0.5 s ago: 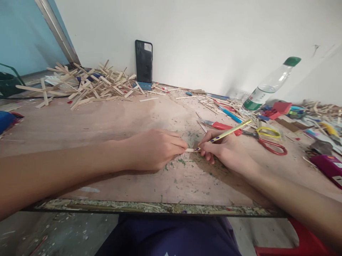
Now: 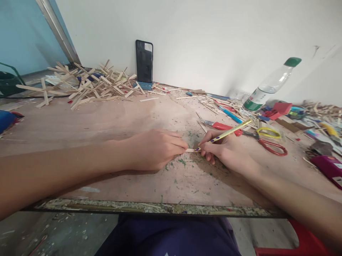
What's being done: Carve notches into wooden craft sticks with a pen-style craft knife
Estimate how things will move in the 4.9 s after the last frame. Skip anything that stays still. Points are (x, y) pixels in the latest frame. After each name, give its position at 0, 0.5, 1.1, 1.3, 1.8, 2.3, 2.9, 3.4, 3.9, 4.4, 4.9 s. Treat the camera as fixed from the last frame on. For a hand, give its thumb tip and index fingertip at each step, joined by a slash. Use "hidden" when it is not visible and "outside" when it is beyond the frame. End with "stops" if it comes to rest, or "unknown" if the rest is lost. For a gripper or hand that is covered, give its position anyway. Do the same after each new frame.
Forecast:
yellow pencil: (224, 134) (224, 134) (224, 134) (224, 134) (224, 134) (224, 134) (239, 131) (249, 140) (257, 146) (263, 151) (237, 140)
flat wooden craft stick: (191, 150) (190, 149) (190, 150) (190, 150) (190, 150) (191, 150) (195, 150) (196, 150) (194, 148) (192, 147) (171, 133)
right hand: (200, 149)/(203, 149) (200, 149)/(203, 149) (198, 149)/(202, 149) (199, 149)/(203, 149) (198, 149)/(203, 150) (200, 149)/(203, 150) (207, 140)/(212, 143) unknown

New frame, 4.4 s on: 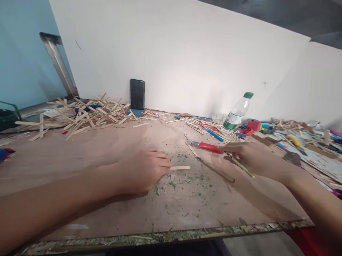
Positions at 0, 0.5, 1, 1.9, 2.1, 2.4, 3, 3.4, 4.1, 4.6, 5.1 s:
yellow pencil: (240, 166) (221, 157) hidden hidden hidden (241, 162) stops
flat wooden craft stick: (180, 168) (160, 156) (163, 155) (166, 154) (172, 159) (185, 164) (183, 166) (167, 153) (166, 155) stops
flat wooden craft stick: hidden hidden hidden hidden hidden (183, 167) (170, 168) (161, 168) stops
pen-style craft knife: (216, 170) (216, 170) (204, 160) (197, 146) (197, 150) (198, 160) (201, 159) (204, 159) (203, 169) (202, 174) (201, 165)
narrow wooden stick: (193, 151) (193, 151) (193, 151) (193, 151) (189, 152) (182, 153) (194, 158) (194, 158) (186, 162) (189, 177) (189, 177)
left hand: (159, 169)/(158, 175) (148, 152)/(144, 162) (152, 156)/(148, 166) (161, 164)/(163, 168) (166, 172)/(170, 173) (173, 182)/(181, 173) (174, 186)/(173, 179) (164, 162)/(154, 165) (162, 158)/(160, 162) (159, 162)/(157, 161) (163, 162)/(160, 162)
right hand: (230, 154)/(215, 152) (221, 155)/(222, 151) (203, 164)/(205, 161) (193, 152)/(192, 145) (190, 156)/(189, 149) (189, 168)/(186, 160) (191, 168)/(188, 160) (195, 167)/(192, 159) (194, 178)/(189, 175) (197, 185)/(193, 182) (194, 174)/(193, 170)

